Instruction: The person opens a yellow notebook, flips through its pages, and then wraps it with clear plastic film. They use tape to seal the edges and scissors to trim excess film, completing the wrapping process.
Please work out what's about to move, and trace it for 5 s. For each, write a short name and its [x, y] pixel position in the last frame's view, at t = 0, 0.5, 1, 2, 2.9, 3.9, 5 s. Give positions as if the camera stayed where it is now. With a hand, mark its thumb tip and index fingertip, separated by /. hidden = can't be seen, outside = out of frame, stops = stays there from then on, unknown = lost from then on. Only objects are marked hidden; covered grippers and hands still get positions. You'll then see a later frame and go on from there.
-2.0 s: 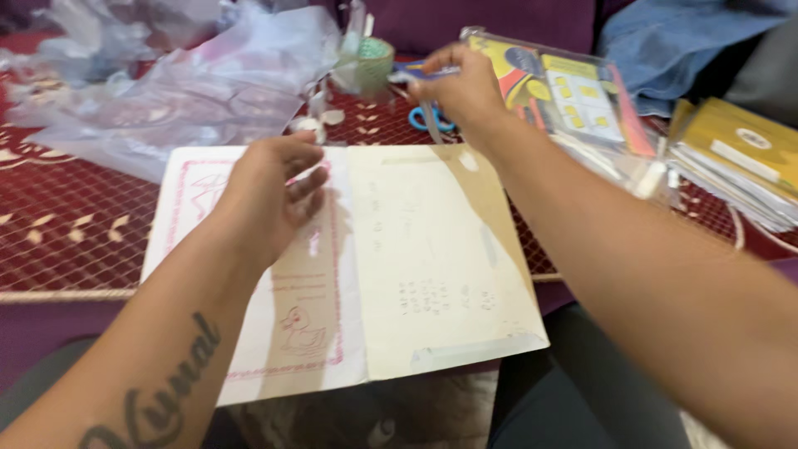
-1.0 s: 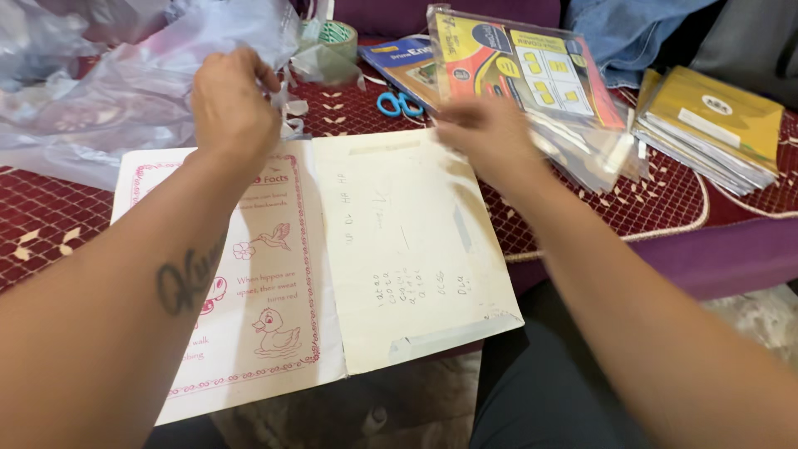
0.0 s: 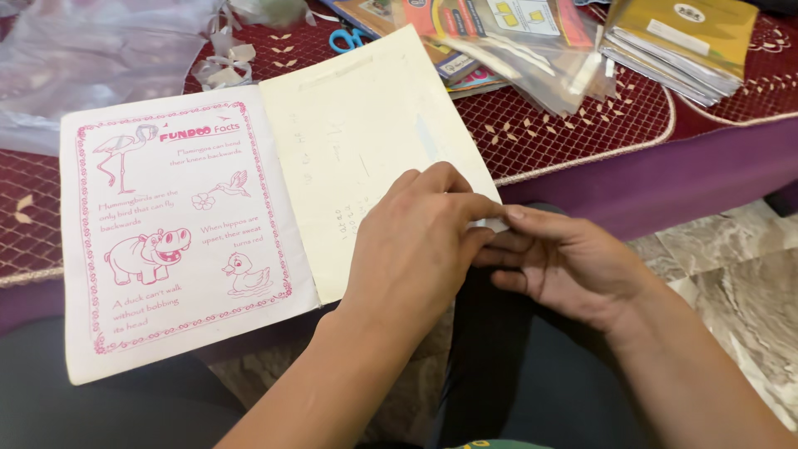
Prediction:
yellow school notebook: [284, 200] [277, 191] [298, 182] [311, 181] stops
clear plastic strip: [494, 224] [482, 150] [380, 245] [264, 62] [274, 14] [271, 8] [277, 48]
left hand: [478, 234]/[495, 214] [464, 175]/[464, 165] [350, 257]/[343, 249] [255, 60]/[254, 47] [262, 45]/[258, 23] [242, 12]/[249, 41] [408, 237]/[403, 209]
right hand: [518, 211]/[489, 218] [489, 140]/[473, 146] [475, 159]/[465, 167] [461, 181]/[452, 187] [463, 175]/[450, 185] [463, 178]/[450, 186] [455, 227]/[439, 227]

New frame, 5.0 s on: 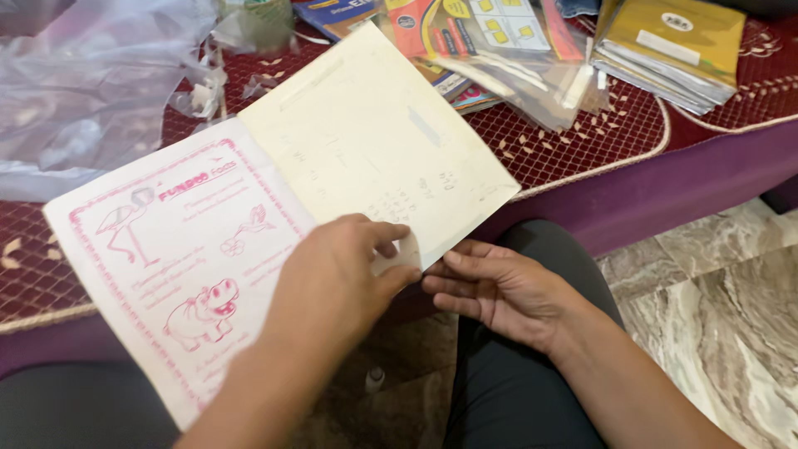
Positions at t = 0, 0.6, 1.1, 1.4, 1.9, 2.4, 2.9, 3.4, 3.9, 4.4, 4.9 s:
yellow school notebook: [299, 212] [301, 203] [281, 206] [278, 202] [268, 212] [300, 227] [300, 230] [269, 227] [345, 177] [345, 177] [352, 183]
left hand: [404, 270]/[398, 240] [404, 242]/[396, 248] [406, 243]/[397, 248] [412, 231]/[412, 187] [415, 257]/[406, 171] [432, 266]/[427, 177] [168, 300]/[41, 290] [37, 138]/outside [263, 135]/[260, 122] [196, 65]/[198, 94] [239, 83]/[238, 90]
right hand: [452, 255]/[435, 254] [463, 216]/[431, 226] [417, 252]/[433, 222] [429, 223]/[430, 213] [525, 98]/[531, 95] [253, 7]/outside [301, 137]/[308, 94] [331, 55]/[337, 36] outside [344, 124]/[336, 104] [385, 194]/[429, 109]

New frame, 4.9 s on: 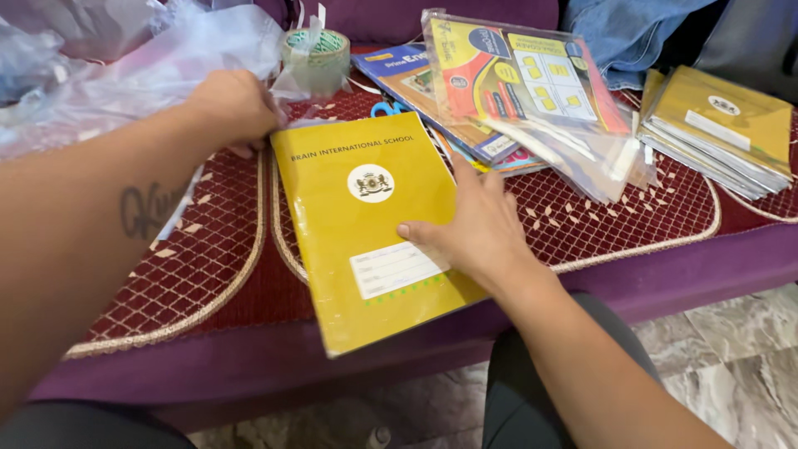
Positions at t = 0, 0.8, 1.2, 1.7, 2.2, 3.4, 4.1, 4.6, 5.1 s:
yellow school notebook: [384, 227] [437, 161] [408, 188] [340, 256] [351, 264] [356, 288] [327, 273] [359, 259] [348, 268]
left hand: [282, 121]/[279, 126] [299, 100]/[303, 111] [281, 129]/[281, 143] [223, 176]/[236, 190] [218, 195]/[243, 185] [246, 235]/[269, 218] [213, 203]/[220, 197] [202, 202]/[202, 196] [208, 196]/[206, 194]
right hand: [415, 239]/[464, 158] [468, 134]/[468, 97] [408, 206]/[351, 148] [288, 354]/[249, 238] [384, 200]/[372, 161] [363, 257]/[320, 218] [397, 186]/[373, 176] [434, 125]/[422, 118] [307, 284]/[276, 221]

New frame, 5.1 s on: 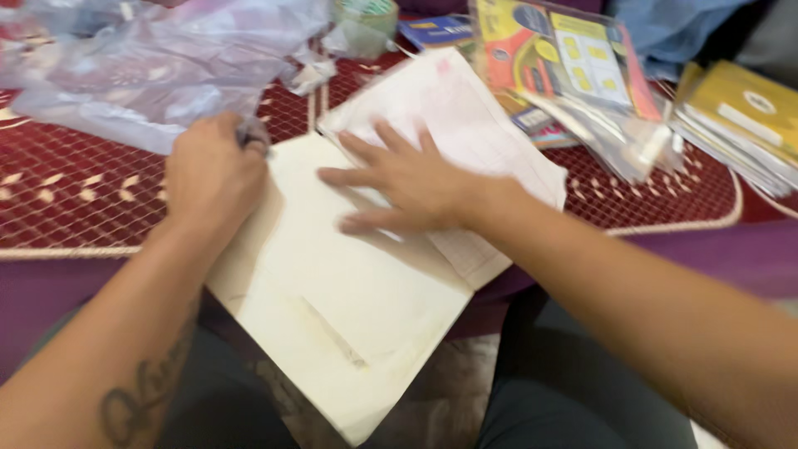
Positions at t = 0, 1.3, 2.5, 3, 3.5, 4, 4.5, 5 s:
yellow school notebook: [387, 224] [358, 236] [372, 230] [416, 210] [393, 235] [456, 174] [459, 193] [409, 228]
left hand: [259, 143]/[256, 141] [184, 69]/[192, 59] [237, 238]/[231, 235] [313, 110]/[316, 119] [254, 85]/[326, 120] [378, 184]/[361, 166] [386, 134]/[395, 128] [404, 122]/[402, 115]
right hand: [347, 234]/[322, 172] [373, 262]/[330, 186] [449, 91]/[454, 93] [483, 153]/[497, 133] [352, 123]/[353, 113] [485, 107]/[478, 107] [493, 175]/[485, 175] [491, 64]/[473, 82]

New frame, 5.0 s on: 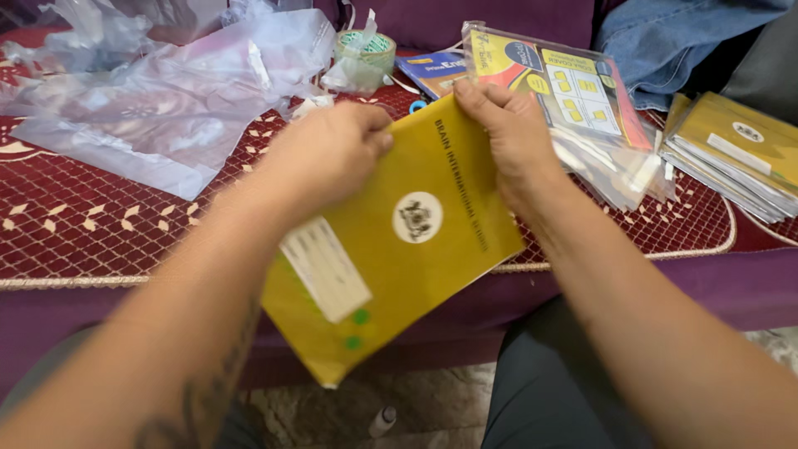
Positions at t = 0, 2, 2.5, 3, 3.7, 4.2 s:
yellow school notebook: [380, 237] [311, 205] [339, 219] stops
roll of clear tape with green core: [364, 60] [401, 31] [458, 90] [448, 72] [458, 100] [451, 108]
left hand: [382, 141]/[382, 134] [325, 149]/[260, 112] [321, 42]/[306, 37] [397, 46]/[454, 88] [417, 118]/[413, 100] [417, 135]/[416, 147]
right hand: [460, 86]/[448, 104] [384, 60]/[398, 48] [484, 14]/[477, 68] [533, 4]/[468, 63] [555, 42]/[483, 75] [497, 124]/[474, 101]

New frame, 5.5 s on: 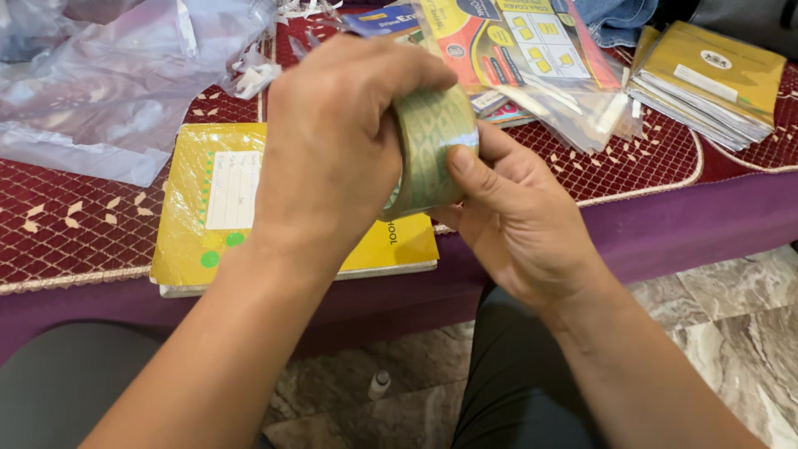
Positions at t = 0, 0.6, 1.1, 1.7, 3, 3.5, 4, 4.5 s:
roll of clear tape with green core: [426, 150] [429, 157] [426, 159] [433, 179] [488, 261] [480, 236] [453, 203] [421, 214]
left hand: [403, 105]/[433, 70] [411, 178]/[406, 117] [428, 204]/[400, 119] [427, 214]/[401, 137] [473, 171]/[475, 171] [478, 208]/[481, 151] [429, 230]/[408, 149] [442, 210]/[401, 144]
right hand: [463, 151]/[426, 124] [442, 178]/[430, 153] [446, 199]/[434, 166] [452, 208]/[439, 180] [500, 175]/[493, 214] [523, 126]/[494, 177] [506, 144]/[471, 198] [473, 158]/[414, 160]

